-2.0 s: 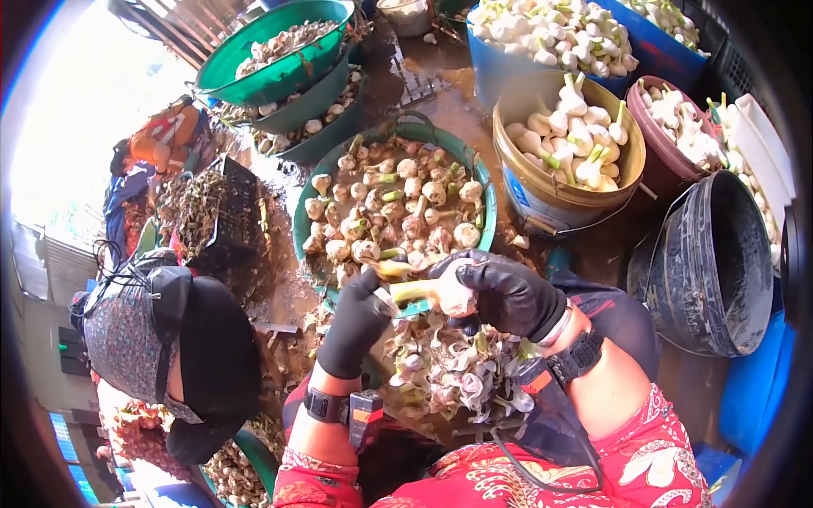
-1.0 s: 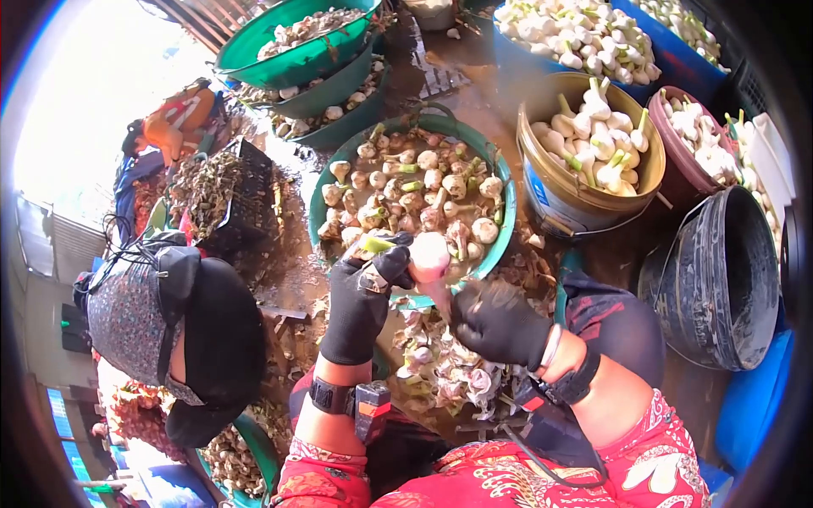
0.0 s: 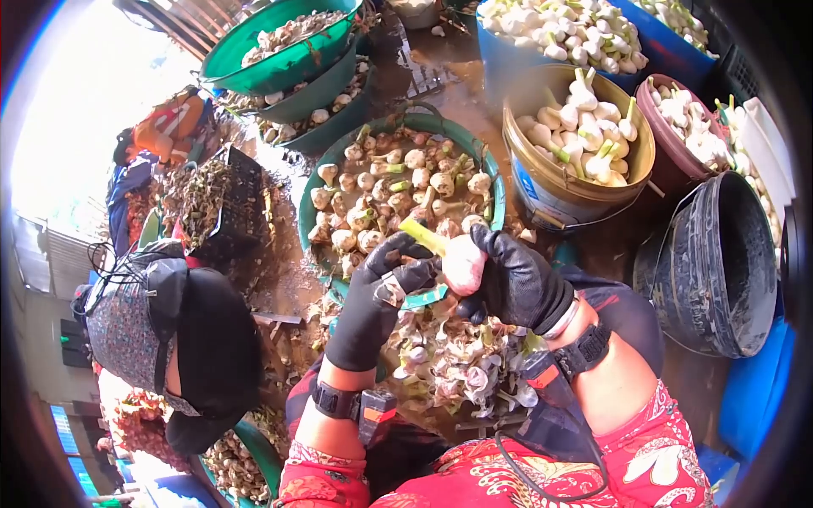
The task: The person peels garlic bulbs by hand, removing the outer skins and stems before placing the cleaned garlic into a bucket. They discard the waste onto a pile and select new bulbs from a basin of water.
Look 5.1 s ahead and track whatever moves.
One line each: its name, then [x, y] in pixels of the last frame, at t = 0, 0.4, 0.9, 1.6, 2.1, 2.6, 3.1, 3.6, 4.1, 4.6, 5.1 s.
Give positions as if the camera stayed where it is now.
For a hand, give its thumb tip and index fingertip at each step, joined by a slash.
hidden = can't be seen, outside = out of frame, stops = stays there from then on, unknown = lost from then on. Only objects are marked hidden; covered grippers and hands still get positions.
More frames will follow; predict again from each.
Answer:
garlic bulb with green stem: [461, 263] [452, 260] [452, 263] [455, 265] [457, 329] [451, 271] [463, 265] [441, 284] [416, 258] [432, 250] hidden
left hand: [426, 270]/[428, 244] [421, 259]/[430, 256] [426, 270]/[431, 256] [434, 277]/[437, 258] [442, 295]/[450, 273] [425, 278]/[422, 252] [433, 288]/[434, 278] [414, 276]/[422, 256] [381, 250]/[397, 237] [402, 259]/[415, 250] [438, 210]/[441, 204]
right hand: [482, 226]/[477, 263] [451, 267]/[443, 241] [454, 272]/[444, 243] [458, 266]/[446, 239] [448, 318]/[437, 331] [449, 302]/[445, 241] [456, 280]/[475, 250] [453, 259]/[438, 269] [466, 306]/[454, 291] [490, 269]/[485, 264] [512, 266]/[511, 257]

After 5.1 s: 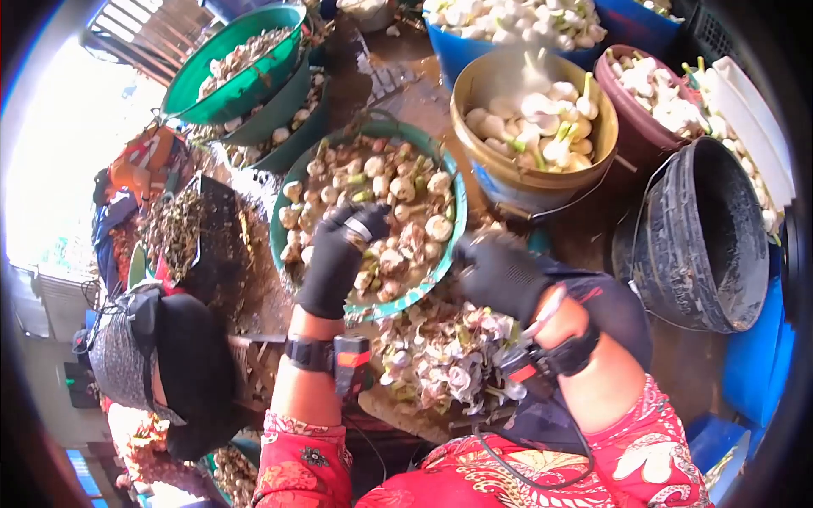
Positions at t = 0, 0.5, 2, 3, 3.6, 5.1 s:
pinkish garlic bulb: [412, 237] [412, 233] [377, 281] [364, 297] [360, 280] [374, 308]
left hand: [378, 225]/[383, 217] [427, 250]/[402, 233] [398, 299]/[367, 259] [397, 317]/[372, 268] [370, 300]/[357, 256] [400, 333]/[379, 279]
right hand: [461, 270]/[460, 261] [462, 225]/[469, 223] [406, 274]/[411, 275] [416, 256]/[423, 258] [388, 282]/[390, 275] [442, 225]/[442, 234]

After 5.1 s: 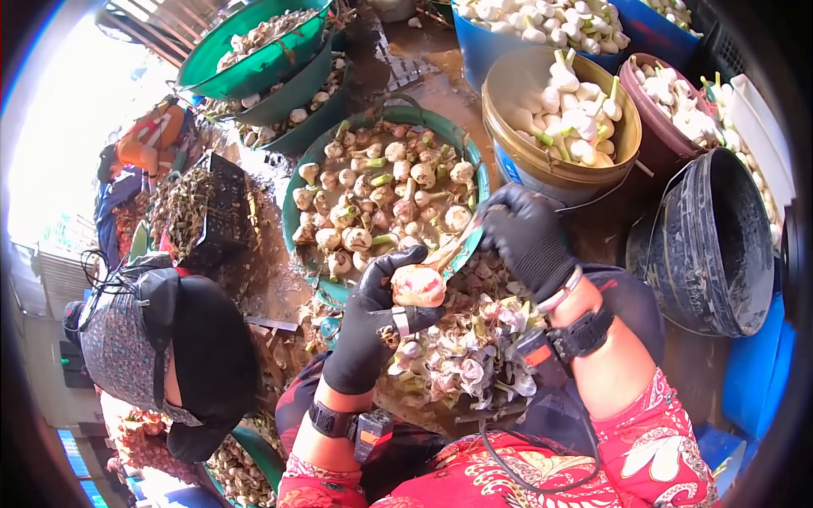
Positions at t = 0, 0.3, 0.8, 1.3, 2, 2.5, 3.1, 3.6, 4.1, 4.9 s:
pinkish garlic bulb: [417, 286] [401, 277] [416, 273] [411, 277] [417, 276] [434, 287] [414, 267] [421, 274] [413, 257] [432, 245]
left hand: [438, 315]/[417, 258] [401, 308]/[398, 246] [443, 299]/[414, 246] [382, 283]/[417, 257] [440, 306]/[418, 245] [452, 319]/[430, 253] [427, 289]/[408, 234] [409, 270]/[410, 249] [388, 262]/[389, 237] [421, 267]/[429, 253]
right hand: [482, 207]/[481, 216] [472, 228]/[470, 239] [451, 278]/[451, 274] [460, 249]/[459, 247] [445, 282]/[442, 266] [449, 267]/[453, 267] [448, 265]/[445, 270] [447, 263]/[435, 267] [465, 309]/[464, 297] [505, 248]/[504, 245]

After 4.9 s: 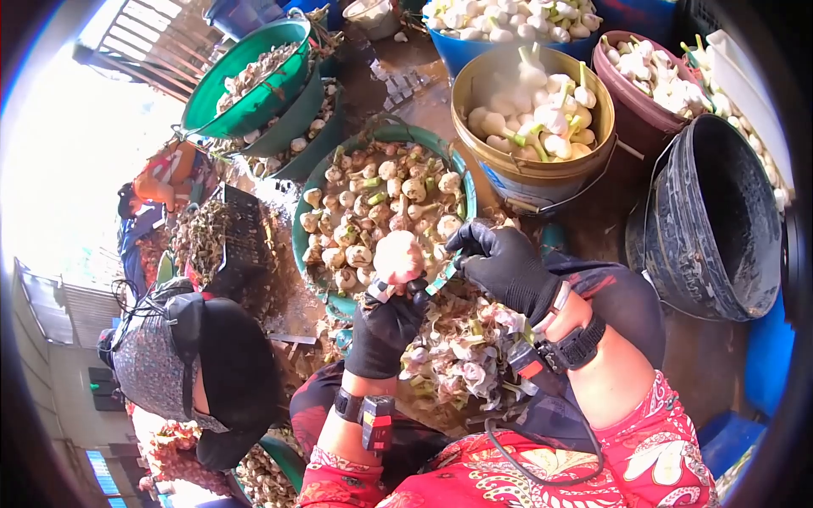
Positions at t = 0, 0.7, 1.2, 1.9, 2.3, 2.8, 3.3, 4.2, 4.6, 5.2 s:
pinkish garlic bulb: [398, 258] [444, 260] [456, 264] [463, 255] [476, 114] hidden hidden hidden hidden hidden
brown-skinned garlic bulb: hidden hidden hidden hidden hidden hidden [384, 255] [385, 298] [338, 296] [382, 291]
left hand: [389, 278]/[397, 265] [446, 287]/[454, 278] [453, 295]/[460, 279] [468, 287]/[470, 263] [450, 154]/[462, 144] [410, 272]/[400, 247] [399, 275]/[377, 244] [403, 325]/[368, 272] [361, 332]/[341, 267] [395, 314]/[371, 262]
right hand: [462, 254]/[462, 252] [473, 272]/[466, 248] [487, 233]/[486, 233] [483, 240]/[491, 231] [492, 237]/[494, 244] [481, 215]/[480, 216] [429, 254]/[429, 251] [419, 263]/[423, 268] [446, 255]/[456, 261] [399, 292]/[401, 284]

